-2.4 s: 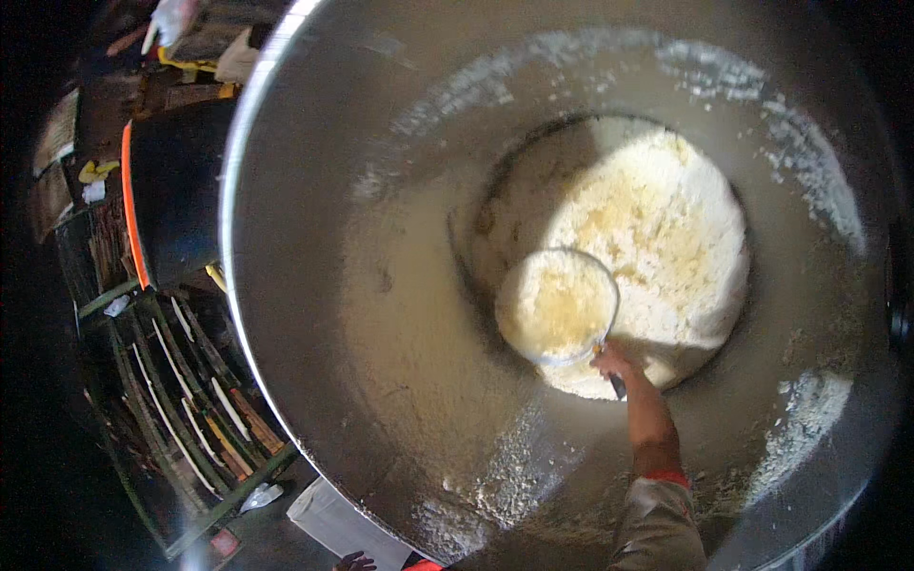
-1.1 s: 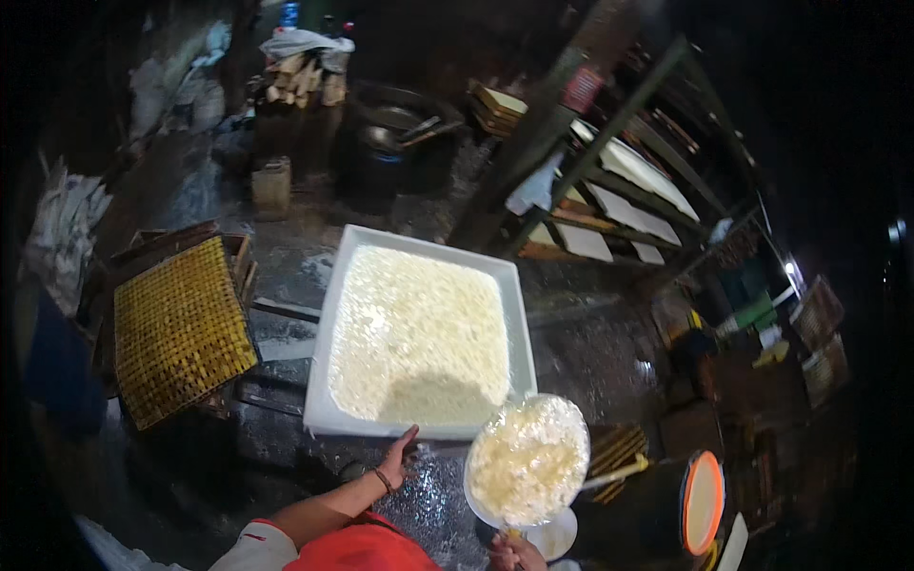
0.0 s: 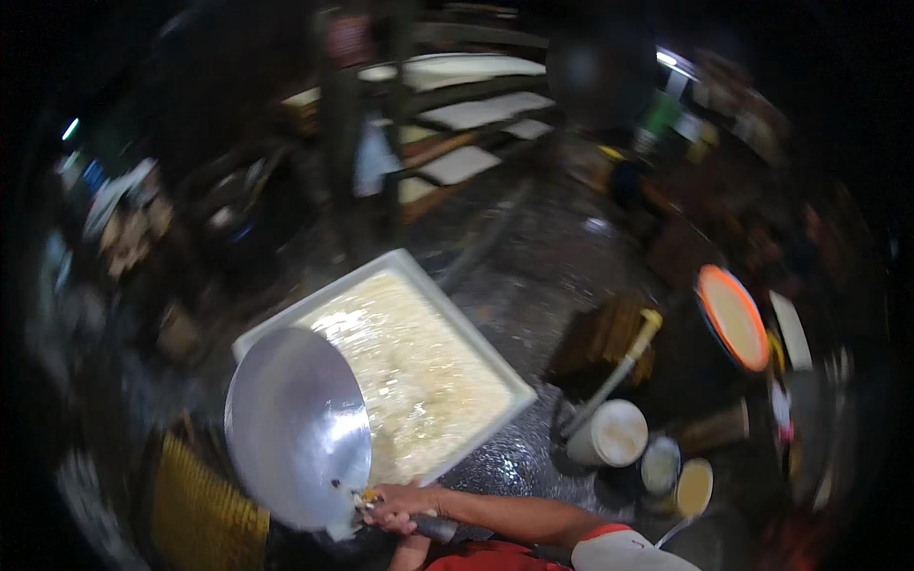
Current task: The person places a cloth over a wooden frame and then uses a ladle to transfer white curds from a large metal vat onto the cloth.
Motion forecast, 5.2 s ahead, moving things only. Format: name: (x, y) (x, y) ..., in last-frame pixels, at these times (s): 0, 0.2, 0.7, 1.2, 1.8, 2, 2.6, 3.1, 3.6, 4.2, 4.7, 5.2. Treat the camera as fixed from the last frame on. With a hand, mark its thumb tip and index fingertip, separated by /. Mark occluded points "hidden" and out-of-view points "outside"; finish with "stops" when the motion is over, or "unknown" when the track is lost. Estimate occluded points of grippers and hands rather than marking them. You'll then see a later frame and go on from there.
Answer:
large metal ladle with dark handle: (299, 428) (475, 461) outside (610, 564) (591, 570) outside (660, 510) (419, 391) (344, 386) (522, 470) outside (613, 561)
left hand: (411, 490)/(420, 484) (393, 481)/(401, 475) (554, 527)/(546, 518) (584, 540)/(575, 531) (542, 544)/(533, 535) (538, 553)/(530, 544) (492, 521)/(464, 509) (433, 468)/(445, 468) (435, 484)/(447, 484) (402, 467)/(406, 465) (638, 531)/(632, 510) (653, 524)/(672, 499)
right hand: (371, 513)/(373, 516) (510, 520)/(509, 519) outside outside outside outside (679, 566)/outside (460, 467)/(464, 475) (368, 458)/(375, 461) (542, 526)/(542, 526) outside outside

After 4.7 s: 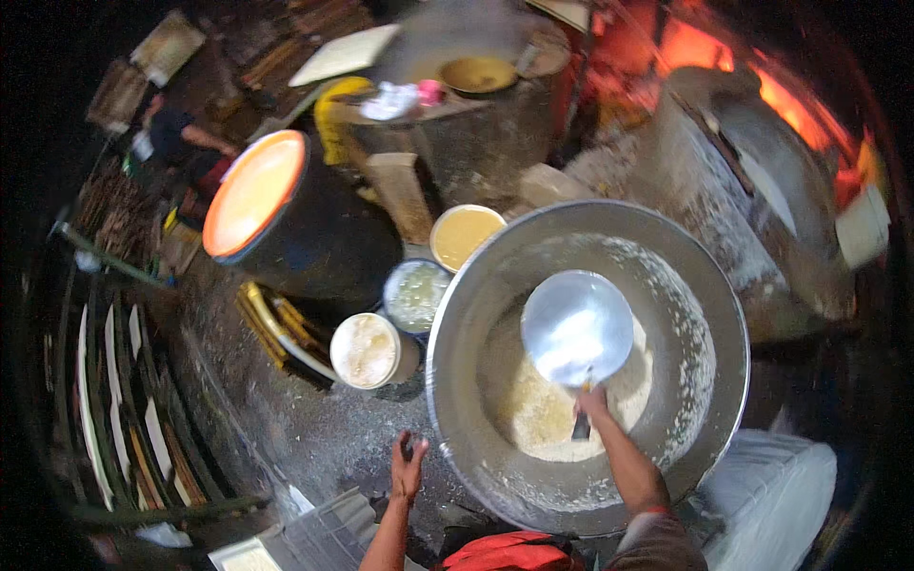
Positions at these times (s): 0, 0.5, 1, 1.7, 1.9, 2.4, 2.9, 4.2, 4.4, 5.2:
large metal ladle with dark handle: (577, 330) (547, 339) (517, 372) (520, 372) (395, 456) outside outside (609, 321) (600, 328) (535, 367)
left hand: (422, 449)/(401, 437) (427, 417)/(391, 395) (437, 416)/(405, 389) (421, 447)/(404, 441) (365, 528)/(374, 524) outside/(324, 560) outside/(344, 570) (434, 389)/(401, 368) (432, 397)/(403, 377) (440, 394)/(417, 378)
right hand: (575, 393)/(579, 391) (559, 377)/(561, 376) (543, 410)/(549, 413) (597, 403)/(606, 412) (480, 472)/(494, 480) outside outside (600, 369)/(613, 370) (603, 369)/(609, 365) (558, 407)/(559, 414)

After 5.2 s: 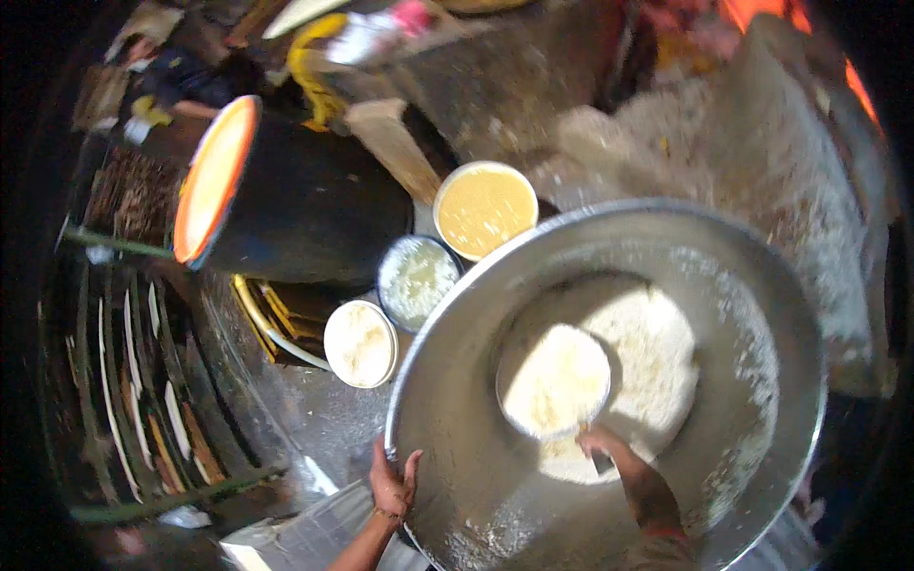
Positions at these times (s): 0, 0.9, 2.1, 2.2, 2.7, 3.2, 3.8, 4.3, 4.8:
large metal ladle with dark handle: (553, 381) outside outside outside (389, 494) (657, 355) (563, 335) (594, 394) (319, 543)
left hand: (414, 457)/(385, 435) outside outside outside (343, 545)/(345, 534) (417, 448)/(379, 424) (394, 467)/(357, 442) (418, 458)/(380, 428) outside/(344, 565)
right hand: (573, 435)/(573, 442) outside outside outside (433, 559)/(444, 555) (622, 406)/(622, 409) (562, 397)/(565, 400) (631, 467)/(629, 466) outside

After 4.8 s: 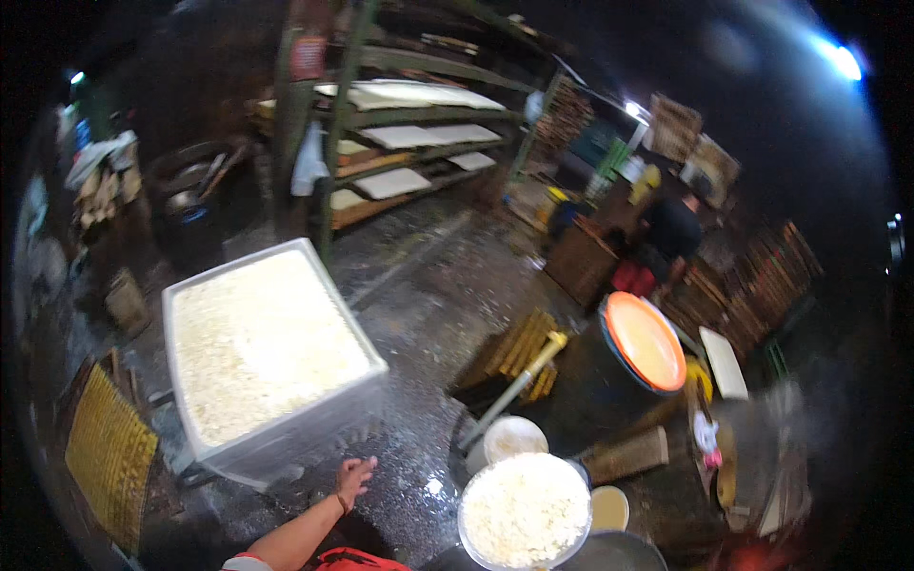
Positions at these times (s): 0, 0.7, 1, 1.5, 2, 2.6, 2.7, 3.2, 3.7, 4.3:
large metal ladle with dark handle: (524, 512) (262, 337) (236, 324) (221, 356) outside outside outside outside outside (336, 365)
left hand: (374, 467)/(361, 464) (323, 422)/(339, 427) (318, 426)/(332, 433) (314, 431)/(322, 435) (495, 534)/(487, 516) (532, 521)/(550, 494) (530, 515)/(551, 487) (547, 547)/(555, 524) (519, 553)/(505, 522) (318, 418)/(330, 418)
right hand: outside (275, 398)/(273, 402) (246, 382)/(249, 384) (256, 431)/(260, 430) outside outside outside outside outside (352, 442)/(357, 447)

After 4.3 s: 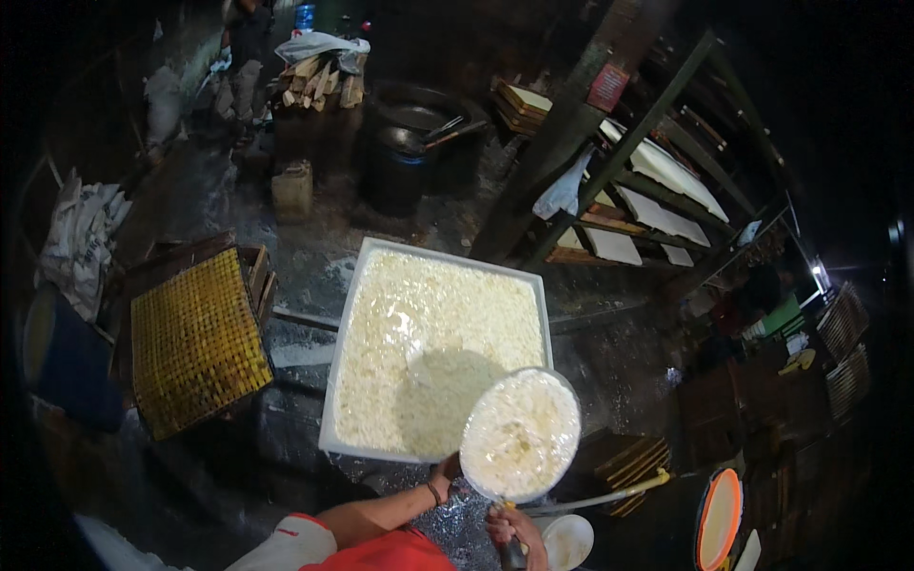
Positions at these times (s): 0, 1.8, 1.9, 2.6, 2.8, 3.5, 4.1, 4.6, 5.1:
large metal ladle with dark handle: (520, 435) outside outside outside outside outside (472, 388) (470, 377) (527, 395)
left hand: (452, 451)/(460, 453) outside outside outside outside (391, 540)/(383, 520) (336, 458)/(317, 434) (335, 451)/(318, 439) (332, 455)/(311, 440)
right hand: (492, 510)/(495, 517) outside outside outside outside outside (464, 469)/(464, 474) (493, 444)/(492, 449) (526, 451)/(525, 453)

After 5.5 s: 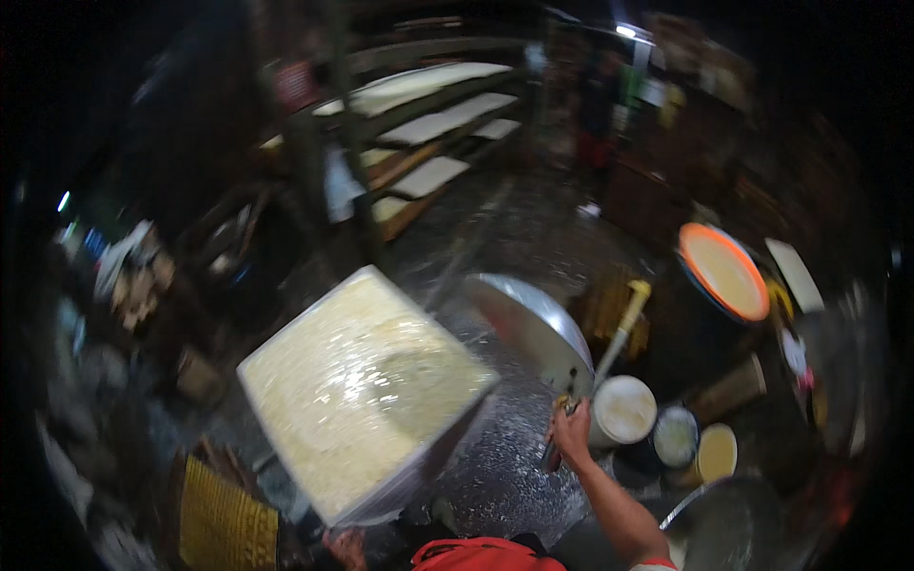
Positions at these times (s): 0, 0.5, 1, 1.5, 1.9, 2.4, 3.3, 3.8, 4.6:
large metal ladle with dark handle: (534, 335) (675, 560) outside outside (729, 529) (532, 421) (403, 374) (431, 312) (663, 493)
left hand: (361, 530)/(333, 528) (580, 481)/(572, 463) (610, 490)/(606, 479) (570, 495)/(560, 493) (447, 547)/(433, 548) (368, 528)/(357, 529) (362, 524)/(349, 530) (351, 520)/(351, 524) (345, 511)/(345, 512)
right hand: (554, 403)/(562, 406) (637, 567)/(636, 568) outside outside (703, 564)/(701, 569) (563, 482)/(566, 495) (455, 402)/(454, 404) (456, 361)/(458, 366) (687, 500)/(697, 479)

